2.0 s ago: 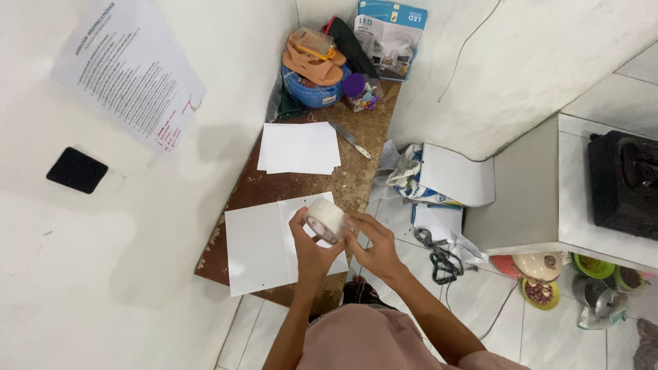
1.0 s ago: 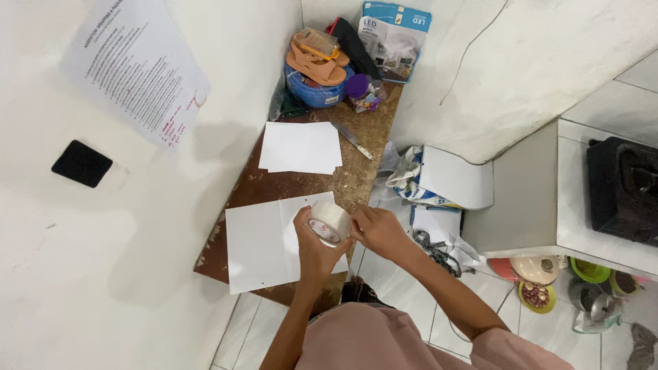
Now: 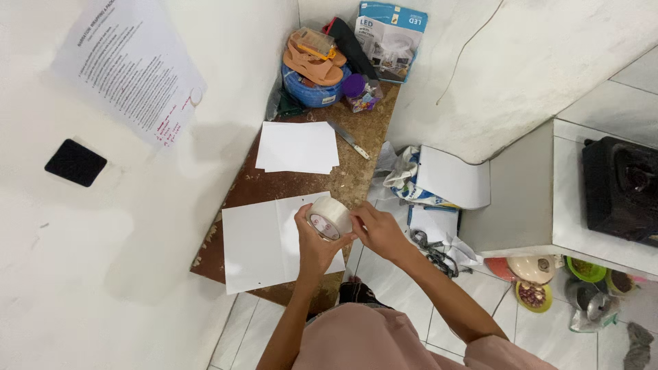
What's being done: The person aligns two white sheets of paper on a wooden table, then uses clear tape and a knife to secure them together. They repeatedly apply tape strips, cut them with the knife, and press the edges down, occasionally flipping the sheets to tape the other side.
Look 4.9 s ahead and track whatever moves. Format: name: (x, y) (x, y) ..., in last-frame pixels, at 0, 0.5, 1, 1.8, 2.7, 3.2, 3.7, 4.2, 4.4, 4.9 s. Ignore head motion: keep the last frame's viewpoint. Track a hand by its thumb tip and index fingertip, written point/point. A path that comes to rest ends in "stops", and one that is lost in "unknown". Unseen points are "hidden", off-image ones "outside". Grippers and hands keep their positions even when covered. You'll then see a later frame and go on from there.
roll of clear tape: (330, 218) (333, 218) (337, 217) (344, 213) (344, 211) (345, 215) (342, 215) (337, 220) (346, 222) (343, 219)
left hand: (356, 235)/(312, 203) (357, 238)/(320, 195) (358, 237)/(318, 195) (365, 233)/(340, 194) (362, 231)/(337, 197) (366, 235)/(338, 209) (363, 228)/(338, 213) (358, 227)/(337, 225) (362, 233)/(344, 228) (362, 230)/(344, 221)
right hand: (352, 221)/(353, 214) (351, 223)/(355, 215) (351, 216)/(353, 212) (362, 212)/(358, 205) (363, 219)/(361, 218) (370, 233)/(364, 233) (363, 232)/(372, 228) (360, 243)/(381, 227) (350, 255)/(358, 241) (349, 242)/(358, 240)

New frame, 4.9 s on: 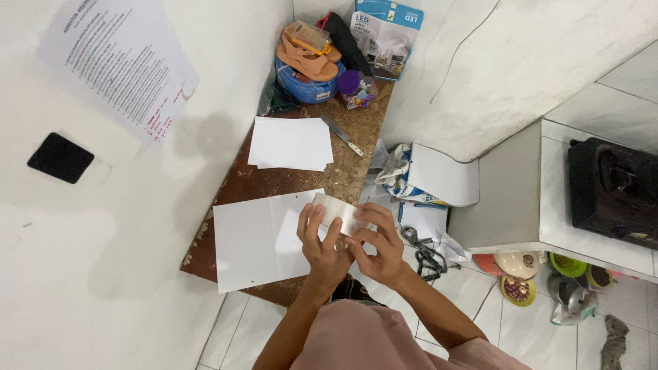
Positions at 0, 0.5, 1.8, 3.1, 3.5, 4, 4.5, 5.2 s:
roll of clear tape: (338, 216) (337, 212) (328, 203) (323, 182) (339, 192) (355, 216) (361, 224) (357, 234)
left hand: (357, 227)/(339, 219) (350, 223)/(335, 212) (348, 219)/(327, 193) (345, 200)/(311, 169) (357, 215)/(328, 173) (372, 242)/(349, 193) (377, 252)/(346, 193) (370, 254)/(347, 204)
right hand: (344, 239)/(353, 237) (342, 232)/(351, 231) (346, 224)/(348, 222) (352, 205)/(360, 201) (360, 194)/(357, 174) (368, 214)/(365, 204) (371, 208)/(371, 202) (368, 190)/(368, 184)

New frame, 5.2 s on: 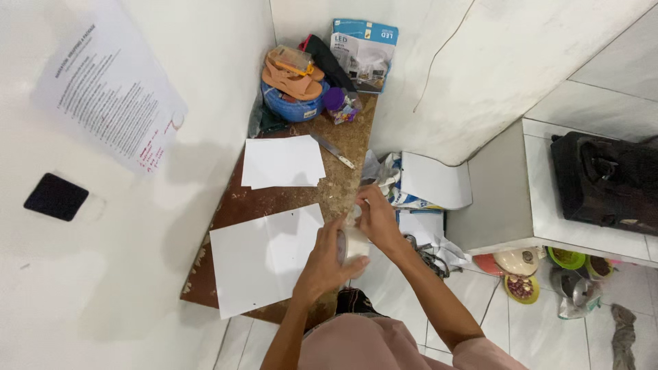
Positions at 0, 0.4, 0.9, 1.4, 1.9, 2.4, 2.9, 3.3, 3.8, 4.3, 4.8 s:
roll of clear tape: (353, 245) (333, 257) (332, 266) (322, 226) (299, 197) (307, 189) (317, 199) (314, 202) (315, 199) (307, 202) (310, 209)
knife with a white handle: (334, 151) (334, 151) (334, 151) (334, 151) (334, 141) (392, 178) (356, 178) (347, 184) (339, 185) (354, 170) (351, 158)
left hand: (367, 263)/(342, 215) (346, 273)/(325, 217) (343, 282)/(338, 236) (334, 240)/(323, 202) (312, 211)/(294, 174) (317, 210)/(305, 166) (329, 218)/(314, 172) (326, 217)/(305, 176) (328, 217)/(305, 174) (321, 216)/(294, 171) (319, 221)/(296, 176)
right hand: (361, 201)/(360, 195) (347, 209)/(347, 205) (334, 220)/(336, 216) (338, 169)/(336, 166) (340, 156)/(344, 146) (382, 165)/(385, 166) (371, 175)/(378, 171) (360, 187)/(358, 176) (349, 187)/(346, 175) (377, 182)/(373, 172) (345, 181)/(353, 158)

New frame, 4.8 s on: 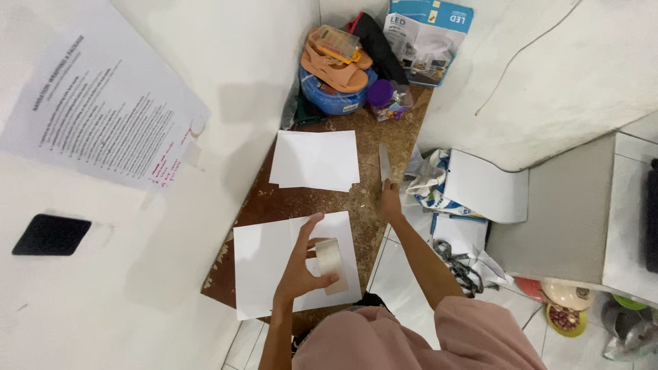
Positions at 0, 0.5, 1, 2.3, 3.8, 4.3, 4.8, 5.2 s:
roll of clear tape: (330, 265) (342, 281) (346, 288) (290, 200) stops
small strip of clear tape: (322, 219) (343, 232) (345, 235) (364, 252) (314, 254) (293, 234) stops
left hand: (340, 277)/(320, 217) (346, 295)/(340, 234) (354, 299)/(346, 237) (299, 214)/(284, 196) (289, 287)/(287, 266) (294, 285)/(290, 265) stops
right hand: (375, 200)/(388, 174) (350, 244)/(341, 223) (349, 230)/(347, 230) (370, 262)/(374, 255) (314, 259)/(318, 255) (292, 233)/(295, 230) stops

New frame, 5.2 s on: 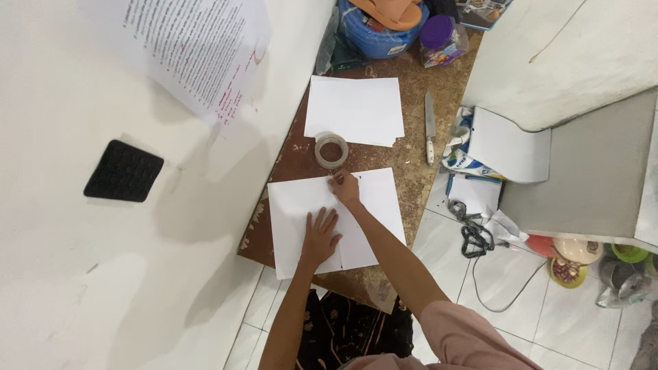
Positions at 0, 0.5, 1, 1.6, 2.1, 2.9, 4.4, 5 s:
roll of clear tape: (331, 150) (331, 150) (331, 150) (331, 150) (331, 150) (331, 150) (358, 174) (447, 252)
left hand: (340, 234)/(336, 216) (341, 234)/(336, 215) (341, 234)/(336, 215) (341, 234)/(336, 214) (341, 233)/(336, 213) (340, 235)/(335, 213) (335, 231)/(332, 213) (444, 287)/(433, 219)
right hand: (329, 181)/(334, 180) (328, 181)/(335, 179) (328, 181)/(346, 175) (333, 174)/(342, 178) (332, 189)/(332, 177) (325, 193)/(331, 172) (362, 196)/(364, 185) (462, 295)/(481, 255)

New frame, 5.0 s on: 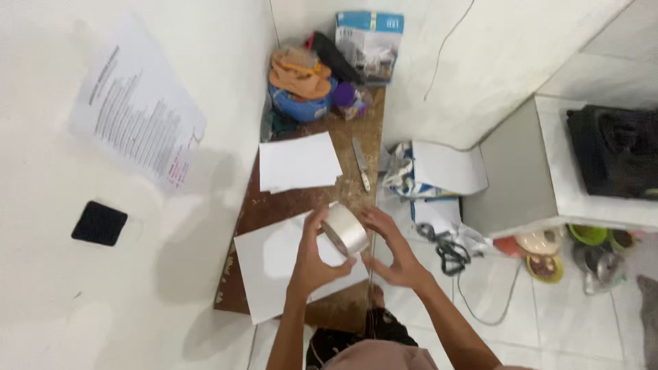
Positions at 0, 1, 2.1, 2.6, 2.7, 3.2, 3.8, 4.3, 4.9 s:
roll of clear tape: (344, 229) (351, 207) (341, 208) (354, 232) (357, 235) (364, 241) (364, 244) (363, 242) (358, 225)
left hand: (354, 259)/(327, 206) (360, 231)/(339, 188) (340, 226)/(328, 186) (335, 230)/(355, 221) (340, 232)/(358, 223) (351, 238)/(368, 228) (352, 242)/(367, 232) (351, 239)/(367, 229) (355, 232)/(346, 209)
right hand: (363, 259)/(364, 223) (367, 223)/(358, 199) (348, 218)/(346, 187) (368, 251)/(366, 218) (372, 253)/(369, 220) (378, 257)/(379, 228) (378, 260)/(379, 229) (375, 258)/(378, 228) (383, 224)/(380, 211)

